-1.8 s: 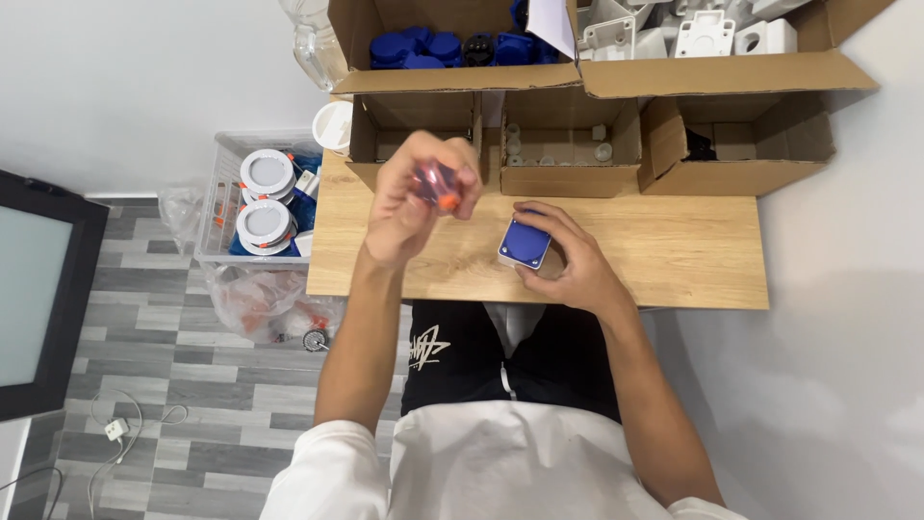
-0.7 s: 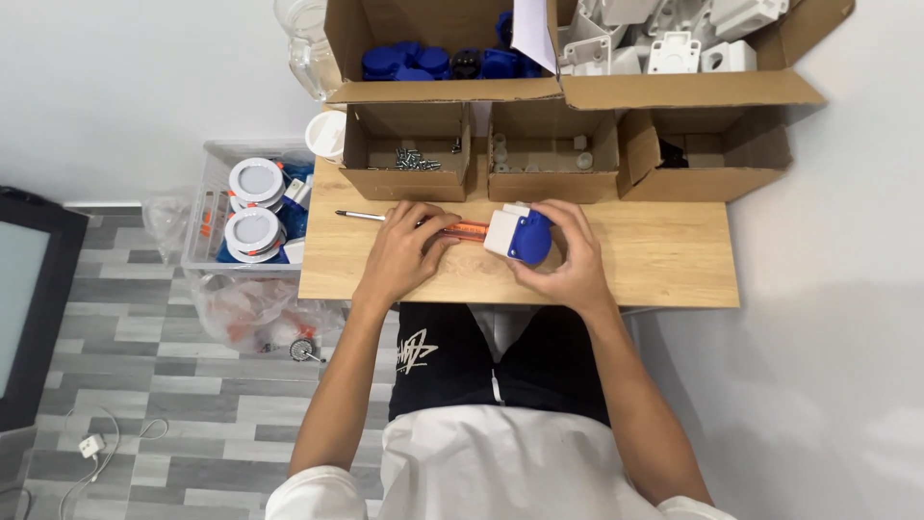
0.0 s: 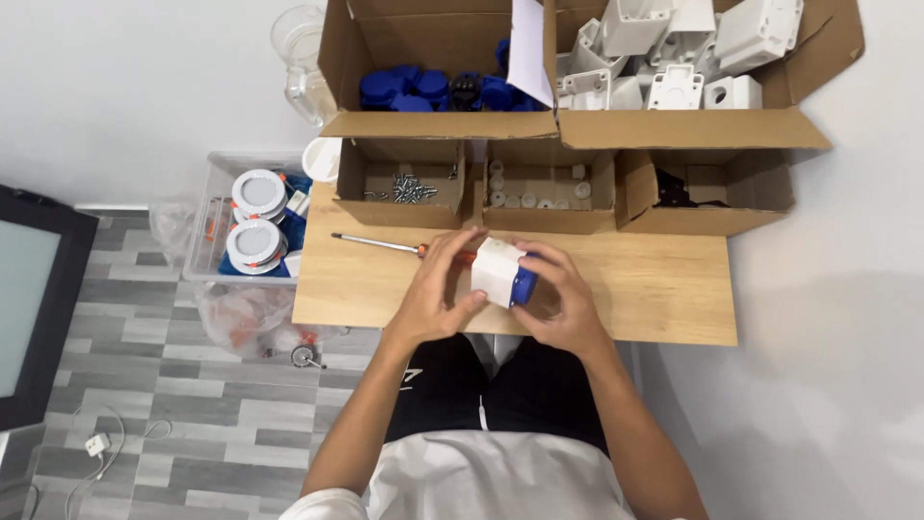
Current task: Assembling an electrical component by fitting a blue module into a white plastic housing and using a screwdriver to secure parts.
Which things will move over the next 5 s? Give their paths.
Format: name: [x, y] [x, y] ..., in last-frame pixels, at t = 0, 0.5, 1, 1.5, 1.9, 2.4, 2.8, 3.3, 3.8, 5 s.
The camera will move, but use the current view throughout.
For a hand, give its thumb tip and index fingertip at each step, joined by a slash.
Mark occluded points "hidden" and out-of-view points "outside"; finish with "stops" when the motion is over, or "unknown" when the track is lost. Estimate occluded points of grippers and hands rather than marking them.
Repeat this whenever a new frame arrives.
assembled white socket with blue lid: [502, 273] [502, 270] [513, 276] [513, 272] [510, 273] [509, 270] [514, 270] [513, 275] [485, 272] [223, 229]
left hand: [490, 295]/[480, 232] [502, 297]/[488, 248] [481, 310]/[485, 241] [503, 305]/[502, 263] [505, 304]/[498, 245] [500, 299]/[492, 267] [507, 303]/[493, 238] [497, 297]/[501, 249] [496, 303]/[472, 260] [192, 222]/[214, 219]
right hand: [505, 303]/[516, 258] [496, 309]/[522, 237] [516, 307]/[525, 257] [520, 284]/[523, 235] [500, 300]/[530, 246] [511, 307]/[527, 238] [505, 302]/[532, 246] [504, 297]/[512, 260] [496, 301]/[526, 249] [515, 279]/[519, 265]

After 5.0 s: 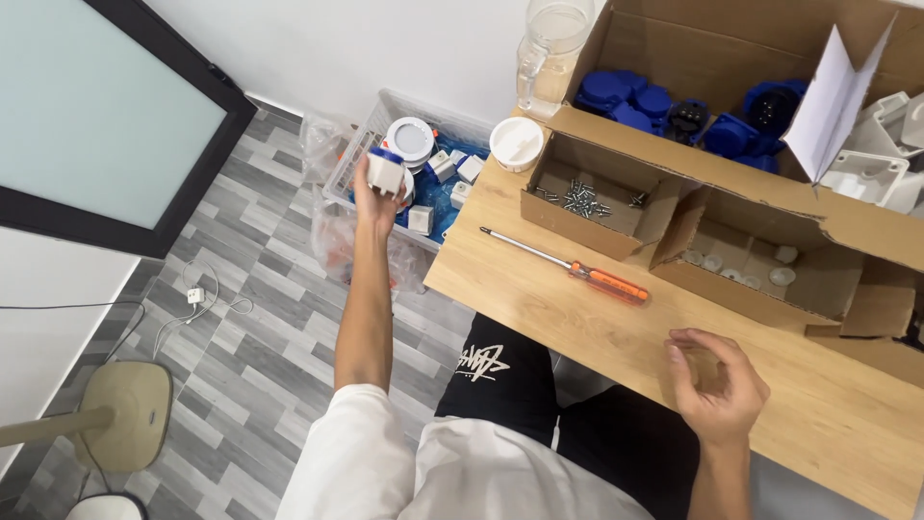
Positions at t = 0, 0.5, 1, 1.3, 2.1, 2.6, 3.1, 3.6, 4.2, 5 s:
blue socket module with black core: hidden hidden [640, 96] [630, 90] [754, 29] [656, 336] [669, 367] [671, 364] [671, 366] [682, 361]
black rubber gasket: hidden hidden hidden hidden hidden hidden hidden hidden outside [869, 382]
left hand: [365, 155]/[380, 158] [419, 180]/[418, 177] [569, 56]/[578, 53] [616, 73]/[643, 77] [725, 71]/outside [691, 377]/[657, 315] [676, 397]/[694, 359] [682, 402]/[689, 350] [683, 400]/[688, 355] [699, 406]/[702, 347]
right hand: [675, 345]/[689, 335] [674, 343]/[683, 334] [676, 351]/[686, 339] [678, 354]/[683, 343] [672, 355]/[681, 346] [849, 360]/[863, 350] [918, 323]/outside [920, 334]/outside outside [902, 401]/outside

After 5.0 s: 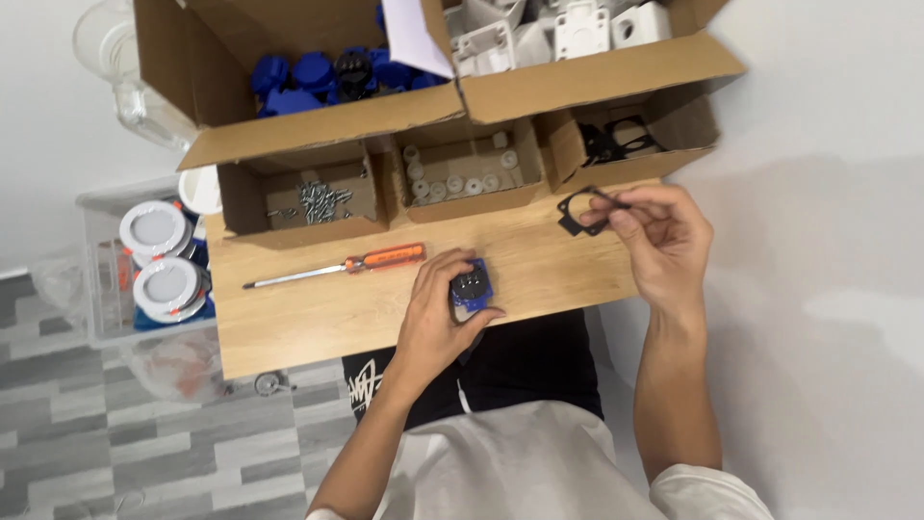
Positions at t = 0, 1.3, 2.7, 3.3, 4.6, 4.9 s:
black rubber gasket: [585, 211] [473, 300] [468, 270] [467, 271] [475, 285] [475, 284]
left hand: [505, 311]/[473, 264] [460, 301]/[462, 301] [450, 285]/[458, 280] [448, 283]/[458, 278] [458, 303]/[469, 304] [464, 308]/[464, 307]
right hand: [609, 211]/[622, 195] [492, 298]/[489, 298] [491, 281]/[486, 279] [488, 277]/[481, 278] [496, 287]/[489, 290] [494, 295]/[486, 294]

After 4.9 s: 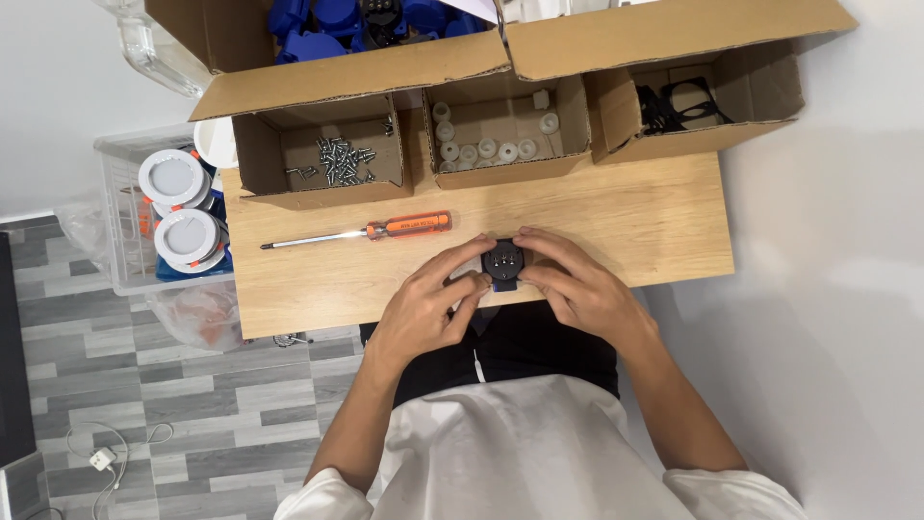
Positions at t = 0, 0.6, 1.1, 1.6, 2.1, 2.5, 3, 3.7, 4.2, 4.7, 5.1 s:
blue socket module with black core: [502, 263] [496, 261] [491, 259] [488, 255] [487, 255] [487, 256] [486, 257] [491, 264] [482, 272] [473, 272] [463, 265]
black rubber gasket: [502, 263] [496, 264] [491, 259] [488, 255] [487, 255] [487, 257] [486, 260] [493, 268] [482, 275] [473, 276] [463, 268]
left hand: [489, 287]/[489, 286] [502, 289]/[480, 259] [499, 289]/[473, 250] [496, 283]/[465, 256] [495, 283]/[464, 256] [495, 283]/[460, 256] [496, 282]/[461, 257] [475, 264]/[476, 248] [482, 289]/[471, 231] [482, 300]/[477, 249] [479, 292]/[459, 236]
right hand: [522, 275]/[514, 274] [519, 246]/[507, 229] [503, 282]/[498, 279] [495, 280]/[495, 276] [497, 279]/[495, 278] [507, 271]/[505, 262] [503, 239]/[494, 230] [508, 247]/[503, 238] [497, 259]/[496, 250] [532, 177]/[533, 168] outside

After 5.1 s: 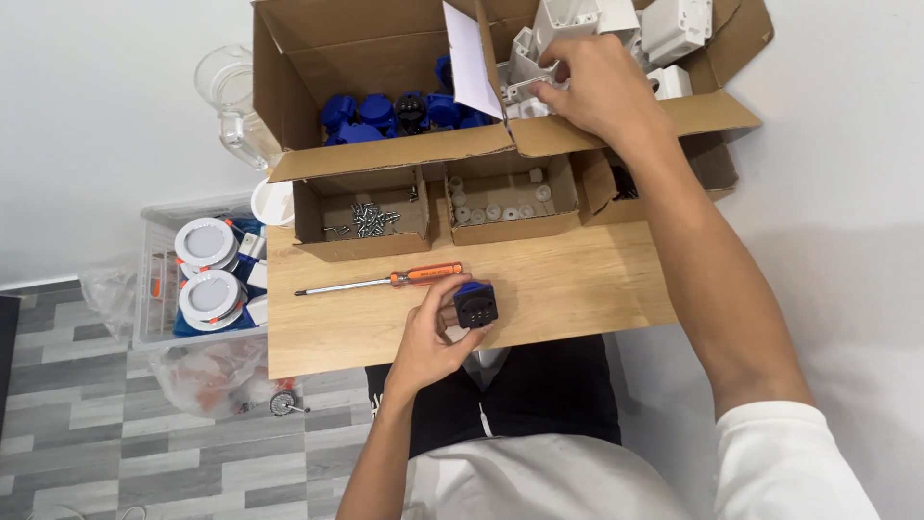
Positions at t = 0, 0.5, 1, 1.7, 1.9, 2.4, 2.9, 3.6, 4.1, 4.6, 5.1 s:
blue socket module with black core: [475, 303] [464, 299] [464, 294] [465, 291] [505, 289] [531, 292] [531, 292] [530, 290] [529, 292] stops
white plastic housing: [528, 98] [567, 101] [528, 300] stops
left hand: [489, 327]/[471, 279] [478, 325]/[461, 278] [455, 310]/[456, 269] [475, 317]/[461, 270] [519, 314]/[514, 269] [534, 317]/[536, 280] [533, 320]/[538, 280] [536, 311]/[535, 285] [536, 317]/[538, 285] [544, 197]/[556, 198] [538, 207]/[532, 197]
right hand: [534, 89]/[546, 65] [598, 70]/[595, 63] [542, 290]/[536, 274] [541, 333]/[539, 262] [527, 326]/[527, 270] stops

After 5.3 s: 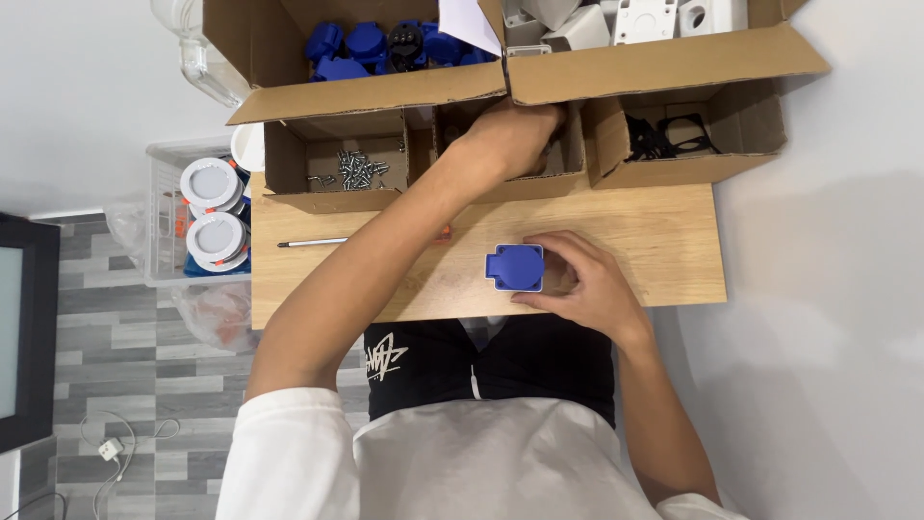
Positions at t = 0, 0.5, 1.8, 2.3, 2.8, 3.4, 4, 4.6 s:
blue socket module with black core: [515, 267] [513, 263] [535, 258] stops
small white round plug: hidden [521, 152] [485, 263] stops
left hand: [542, 159]/[533, 143] [513, 174]/[519, 145] [487, 271]/[486, 253] [492, 277]/[492, 254] [493, 272]/[493, 264] [491, 272]/[490, 256] stops
right hand: [515, 298]/[522, 236] [515, 288]/[512, 241] [535, 289]/[541, 232] [533, 291]/[538, 234] [532, 291]/[536, 235] stops

